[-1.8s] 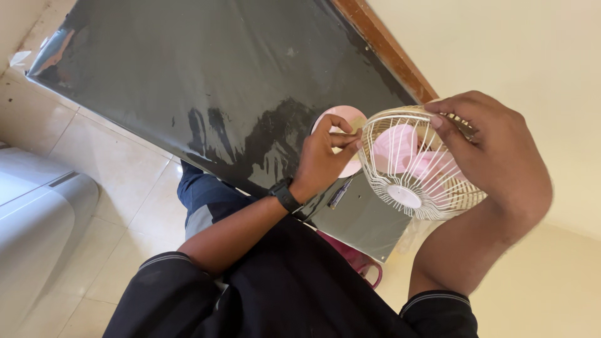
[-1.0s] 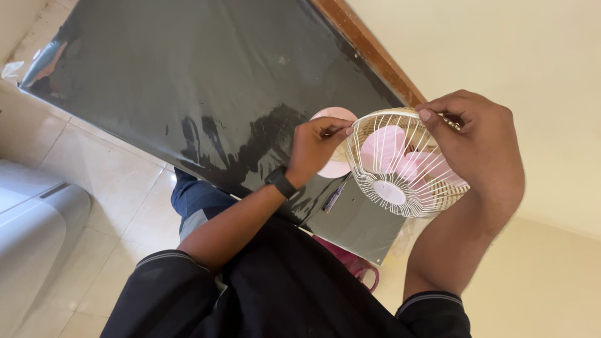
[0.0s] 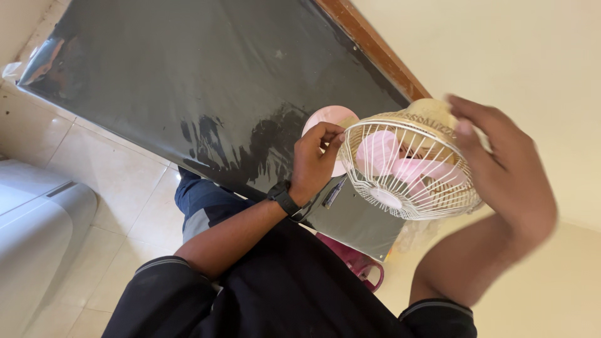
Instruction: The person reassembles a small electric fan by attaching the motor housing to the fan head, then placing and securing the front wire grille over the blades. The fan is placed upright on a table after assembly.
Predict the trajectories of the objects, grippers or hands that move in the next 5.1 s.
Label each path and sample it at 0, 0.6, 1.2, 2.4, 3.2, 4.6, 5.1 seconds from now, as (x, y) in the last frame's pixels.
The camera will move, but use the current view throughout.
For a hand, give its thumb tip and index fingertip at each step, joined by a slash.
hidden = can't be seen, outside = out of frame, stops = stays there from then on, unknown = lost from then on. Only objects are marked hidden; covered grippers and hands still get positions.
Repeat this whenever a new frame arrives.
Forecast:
small table fan with pink blades: (402, 163) (408, 154) (412, 148) (410, 149) (419, 149) (431, 159) (436, 163)
cream plastic motor housing: (430, 109) (438, 101) (445, 97) (448, 102) (461, 103) (470, 112) (474, 116)
small cream switch button: hidden hidden hidden (345, 131) hidden (419, 141) hidden
left hand: (343, 134)/(342, 132) (343, 131)/(343, 121) (347, 129)/(343, 108) (349, 113)/(358, 95) (356, 111)/(373, 90) (423, 106)/(446, 93) (434, 123)/(441, 100)
right hand: (461, 125)/(455, 106) (500, 188)/(477, 153) (505, 183)/(487, 148) (506, 189)/(481, 146) (448, 197)/(497, 163) (450, 197)/(487, 166) (454, 195)/(486, 169)

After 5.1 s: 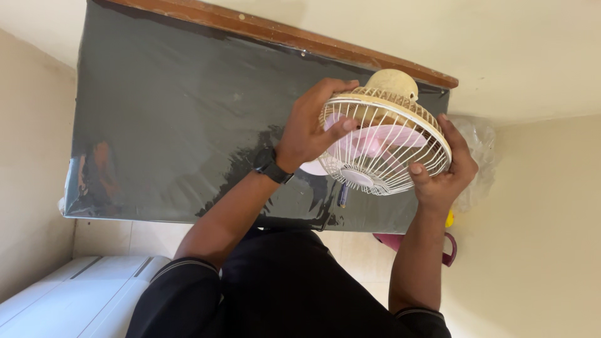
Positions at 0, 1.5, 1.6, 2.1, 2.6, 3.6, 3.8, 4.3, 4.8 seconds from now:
small table fan with pink blades: (381, 141) (386, 138) (386, 136) (380, 118) (361, 124) (377, 135) (371, 132) (358, 115) (364, 119)
cream plastic motor housing: (392, 84) (390, 82) (388, 80) hidden hidden (308, 73) (301, 73) (303, 123) (303, 123)
small cream switch button: hidden hidden hidden (308, 188) (305, 216) (420, 171) stops
left hand: (345, 114)/(353, 86) (374, 158)/(367, 79) (376, 151)/(364, 80) (389, 67)/(363, 54) (357, 94)/(337, 54) (367, 99)/(347, 66) (356, 91)/(340, 64) (363, 125)/(328, 62) (350, 146)/(321, 68)
right hand: (412, 162)/(446, 119) (400, 188)/(416, 142) (401, 186)/(418, 141) (440, 132)/(427, 111) (419, 121)/(405, 105) (440, 116)/(398, 100) (439, 118)/(406, 99) (407, 116)/(411, 96) (406, 142)/(422, 107)

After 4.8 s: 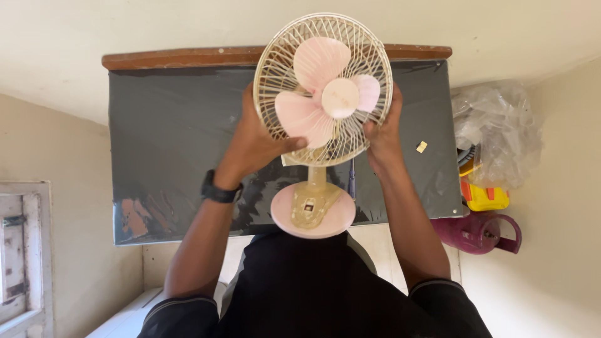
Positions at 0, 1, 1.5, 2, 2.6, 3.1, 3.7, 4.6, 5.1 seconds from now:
small table fan with pink blades: (321, 111) (332, 128) (295, 187) (268, 198) (295, 200) (299, 196) (292, 185) (284, 188) (284, 188)
left hand: (307, 140)/(264, 77) (289, 174)/(267, 91) (227, 168)/(256, 141) (201, 175)/(230, 160) (226, 173)/(264, 158) (226, 169)/(261, 157) (228, 142)/(253, 129) (272, 180)/(272, 177) (271, 180)/(273, 176)
right hand: (367, 122)/(390, 83) (353, 184)/(410, 123) (316, 236)/(320, 187) (317, 200)/(324, 177) (346, 176)/(341, 164) (411, 139)/(424, 128) (365, 193)/(365, 185) (283, 177)/(289, 172) (283, 176)/(290, 173)

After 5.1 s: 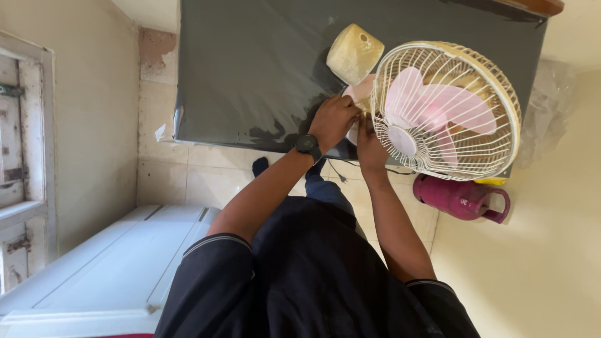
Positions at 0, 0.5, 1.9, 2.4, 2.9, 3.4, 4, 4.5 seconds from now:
cream plastic motor housing: (355, 54) (355, 54) outside outside (503, 53) (536, 72) (467, 78) (458, 84)
left hand: (354, 117)/(358, 113) (358, 117)/(359, 114) (349, 47)/outside (531, 61)/outside (512, 68)/outside (533, 64)/(549, 36) (406, 94)/(375, 54) (403, 85)/(372, 54)
right hand: (363, 117)/(368, 115) (366, 119)/(368, 113) (507, 150)/(528, 146) outside (563, 55)/(512, 30) (504, 117)/(550, 24) (466, 118)/(478, 33) (460, 122)/(472, 38)

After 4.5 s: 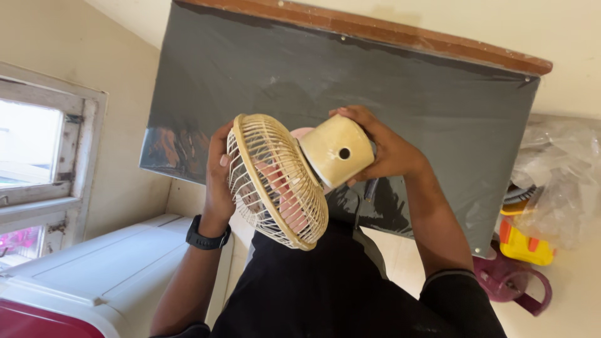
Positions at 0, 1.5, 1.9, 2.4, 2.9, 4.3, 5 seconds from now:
small table fan with pink blades: (280, 179) (276, 180) (274, 178) (269, 176) (270, 176) (292, 182) (290, 185)
cream plastic motor housing: (337, 150) (330, 149) (338, 140) (338, 140) (328, 147) (323, 150) (322, 153)
left hand: (224, 157)/(238, 124) (219, 157)/(237, 124) (214, 156)/(231, 123) (206, 155)/(221, 128) (209, 154)/(222, 128) (274, 167)/(294, 152) (272, 176)/(291, 157)
right hand: (351, 186)/(340, 111) (342, 188)/(338, 111) (344, 181)/(351, 101) (346, 179)/(348, 103) (344, 184)/(338, 107) (337, 184)/(330, 112) (336, 189)/(327, 116)

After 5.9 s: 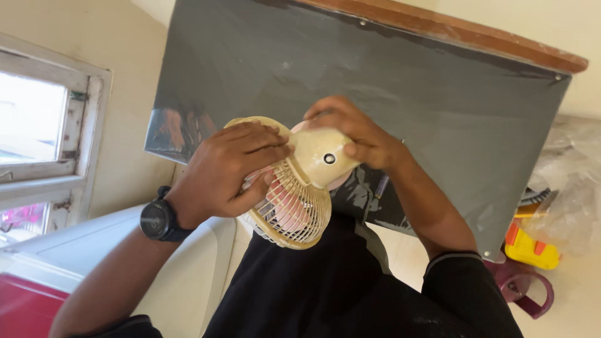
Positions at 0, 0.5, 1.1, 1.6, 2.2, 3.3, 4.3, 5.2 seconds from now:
left hand: (267, 173)/(287, 147) (264, 171)/(285, 150) (260, 171)/(279, 147) (252, 163)/(274, 145) (253, 169)/(278, 146) (235, 158)/(247, 115) (240, 161)/(261, 131) (235, 155)/(255, 134)
right hand: (344, 148)/(314, 125) (346, 177)/(324, 119) (332, 183)/(320, 117) (329, 187)/(321, 123) (329, 186)/(325, 107) (326, 191)/(345, 118) (324, 189)/(329, 116) (325, 188)/(357, 135)

